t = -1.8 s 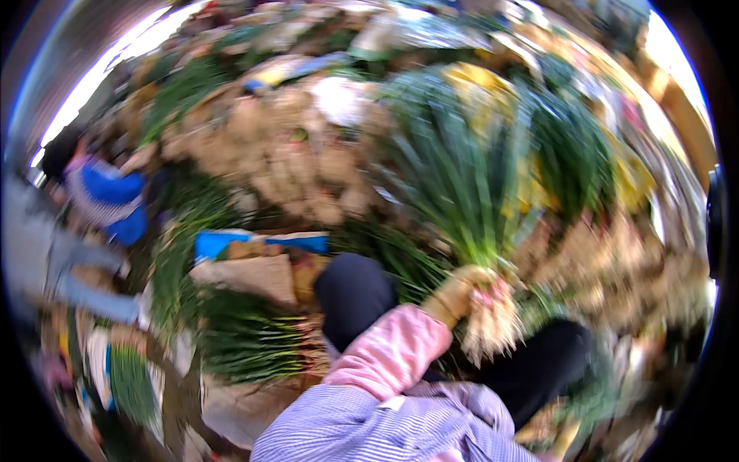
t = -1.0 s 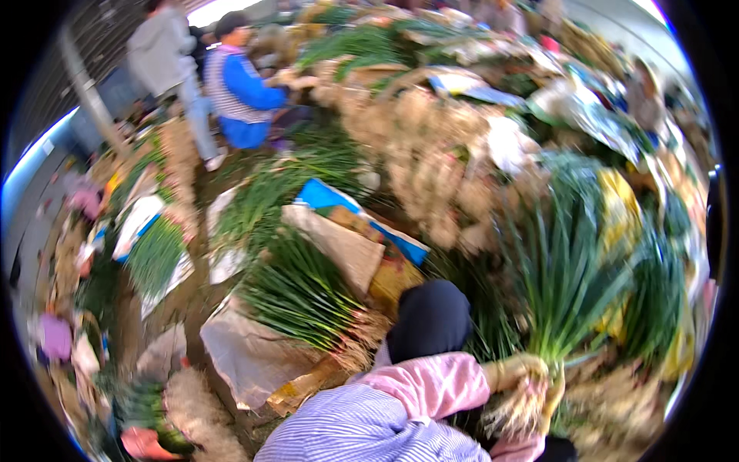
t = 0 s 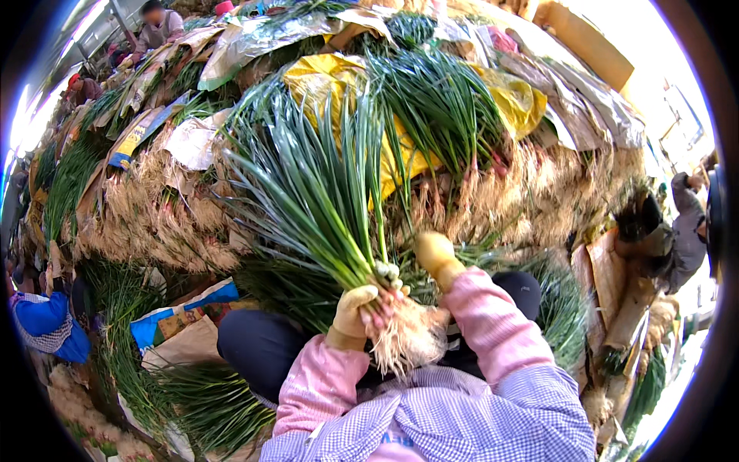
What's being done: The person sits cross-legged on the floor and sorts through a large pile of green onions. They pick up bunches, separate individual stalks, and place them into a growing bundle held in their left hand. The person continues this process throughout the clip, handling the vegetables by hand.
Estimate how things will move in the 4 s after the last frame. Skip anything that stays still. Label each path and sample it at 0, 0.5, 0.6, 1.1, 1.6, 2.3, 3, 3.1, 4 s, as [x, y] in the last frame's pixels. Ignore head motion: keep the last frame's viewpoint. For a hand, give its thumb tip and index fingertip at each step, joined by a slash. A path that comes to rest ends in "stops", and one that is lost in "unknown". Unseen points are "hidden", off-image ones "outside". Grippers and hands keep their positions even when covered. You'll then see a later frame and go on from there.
bundle of green onions: [335, 225] [336, 217] [337, 219] [332, 231] [328, 225] [337, 217] [339, 222] [338, 220] [323, 210]
left hand: [369, 292]/[384, 270] [369, 275]/[387, 258] [377, 275]/[397, 269] [367, 287]/[387, 281] [354, 286]/[375, 263] [377, 273]/[396, 261] [373, 281]/[397, 273] [380, 280]/[398, 290] [335, 277]/[357, 255]
right hand: [410, 251]/[413, 250] [421, 244]/[422, 237] [412, 280]/[411, 272] [398, 264]/[399, 263] [425, 274]/[421, 270] [423, 278]/[417, 271] [407, 237]/[411, 228] [388, 241]/[393, 230] [432, 258]/[436, 256]

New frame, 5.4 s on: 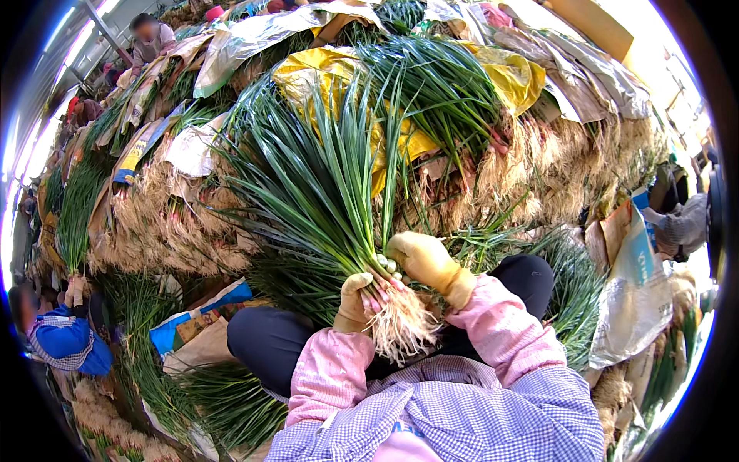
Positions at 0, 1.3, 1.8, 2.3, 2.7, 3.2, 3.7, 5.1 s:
green onion stalk: hidden [412, 164] [388, 186] hidden hidden hidden hidden hidden
left hand: [367, 277]/[381, 262] [373, 267]/[395, 254] [373, 275]/[390, 260] [365, 272]/[387, 244] [376, 267]/[395, 245] [354, 281]/[374, 261] [371, 267]/[398, 252] [364, 271]/[390, 250]
right hand: [393, 254]/[392, 250] [431, 231]/[430, 223] [384, 227]/[378, 226] [429, 221]/[431, 219] [446, 251]/[447, 247] [408, 268]/[413, 264] [418, 275]/[410, 263] [413, 243]/[405, 221]

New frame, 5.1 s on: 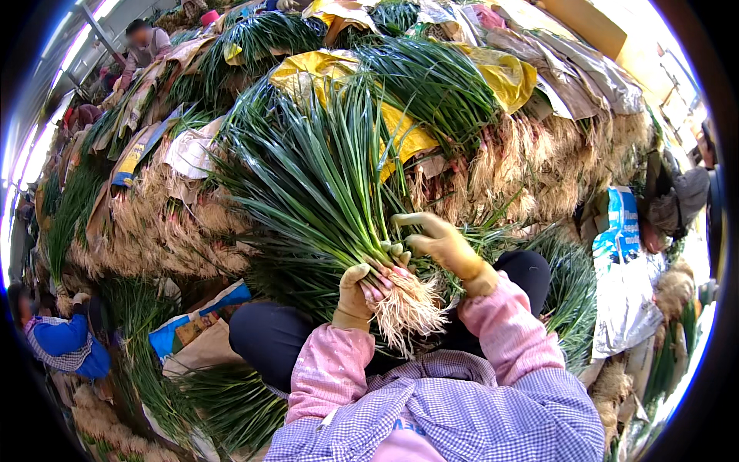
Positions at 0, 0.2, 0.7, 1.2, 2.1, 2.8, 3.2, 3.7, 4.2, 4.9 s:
bundle of green onions: [337, 210] [335, 215] [335, 212] [336, 215] [336, 212] [307, 193] [312, 206] [318, 209] [315, 212] [330, 215]
thin green onion stalk: hidden hidden hidden hidden hidden hidden hidden hidden [410, 138] [612, 221]
left hand: [363, 266]/[388, 246] [358, 273]/[386, 258] [371, 266]/[394, 264] [355, 277]/[384, 255] [353, 276]/[379, 248] [335, 239]/[359, 204] [334, 264]/[363, 232] [341, 260]/[367, 239] stops
right hand: [410, 239]/[402, 217] [393, 253]/[388, 251] [399, 217]/[392, 220] [387, 222]/[384, 236] [407, 263]/[409, 252] [452, 167]/[439, 145] [444, 152]/[443, 146] [451, 178]/[446, 168] [424, 195]/[427, 189] [607, 297]/[606, 295]

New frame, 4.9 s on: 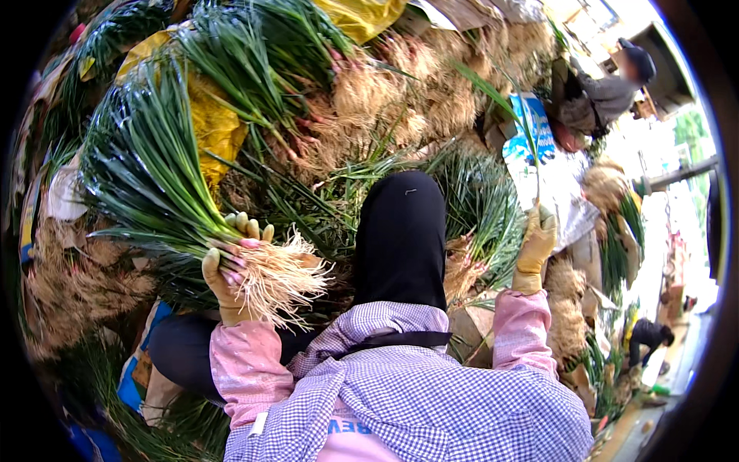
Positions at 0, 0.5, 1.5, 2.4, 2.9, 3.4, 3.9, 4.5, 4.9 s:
bundle of green onions: [185, 208] [174, 207] [186, 212] [159, 226] [172, 210] [169, 214] [189, 207] [193, 211] [187, 213]
green onion stalk: hidden hidden hidden hidden hidden [240, 70] [230, 137] hidden hidden
left hand: [211, 251]/[229, 216] [210, 252]/[232, 217] [224, 266]/[248, 233] [182, 295]/[201, 241] [211, 265]/[234, 221] [206, 262]/[231, 220] [229, 248]/[267, 237] [230, 255]/[258, 223] [226, 257]/[253, 243]
right hand: [533, 209]/[532, 207] [319, 150]/[319, 137] [266, 191]/[267, 197] [271, 204]/[264, 203] [281, 148]/[277, 145] [283, 107]/[274, 104] [293, 156]/[292, 151] [279, 238]/[273, 240] [236, 174]/[233, 177]

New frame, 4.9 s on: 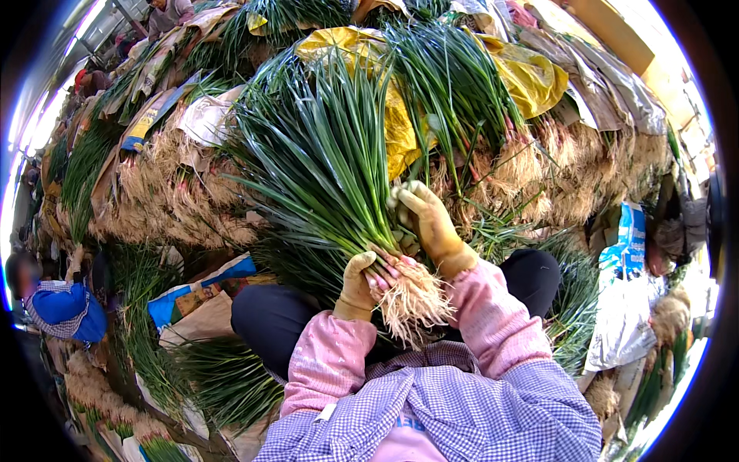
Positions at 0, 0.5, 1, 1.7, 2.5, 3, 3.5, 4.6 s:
green onion stalk: hidden [450, 156] [449, 163] [447, 167] [417, 173] [416, 166] [435, 165] hidden
left hand: [367, 253]/[393, 252] [339, 263]/[384, 244] [368, 255]/[398, 229] [370, 265]/[398, 253] [376, 269]/[403, 254] [377, 264]/[405, 259] [382, 267]/[408, 257] [374, 253]/[401, 232]
right hand: [402, 189]/[398, 190] [388, 206]/[382, 222] [455, 224]/[458, 218] [430, 217]/[424, 219] [439, 223]/[439, 222] [422, 191]/[420, 192] [429, 226]/[424, 222] [439, 248]/[435, 241]

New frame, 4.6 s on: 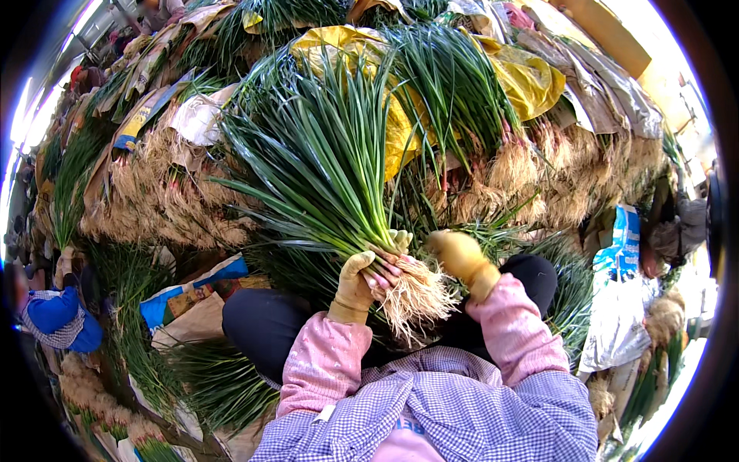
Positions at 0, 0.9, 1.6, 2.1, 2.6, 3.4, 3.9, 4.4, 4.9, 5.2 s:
bundle of green onions: [341, 199] [335, 211] [333, 205] [339, 204] [340, 209] [365, 137] [354, 125] [264, 165] [120, 412] [208, 416]
green onion stalk: hidden hidden [441, 128] [387, 184] hidden hidden hidden hidden hidden hidden
left hand: [367, 256]/[395, 234] [343, 269]/[379, 242] [339, 266]/[378, 234] [345, 259]/[386, 237] [352, 262]/[387, 233] [395, 124]/[408, 123] [353, 125]/[366, 124] [208, 192]/[229, 166] [112, 416]/[107, 393] [230, 412]/[234, 409]
right hand: [433, 250]/[429, 243] [384, 201]/[368, 206] [450, 182]/[451, 176] [429, 222]/[425, 221] [425, 263]/[427, 261] [525, 237]/[515, 218] [525, 216]/[515, 213] [465, 236]/[461, 225] [431, 222]/[439, 228] [436, 230]/[433, 231]

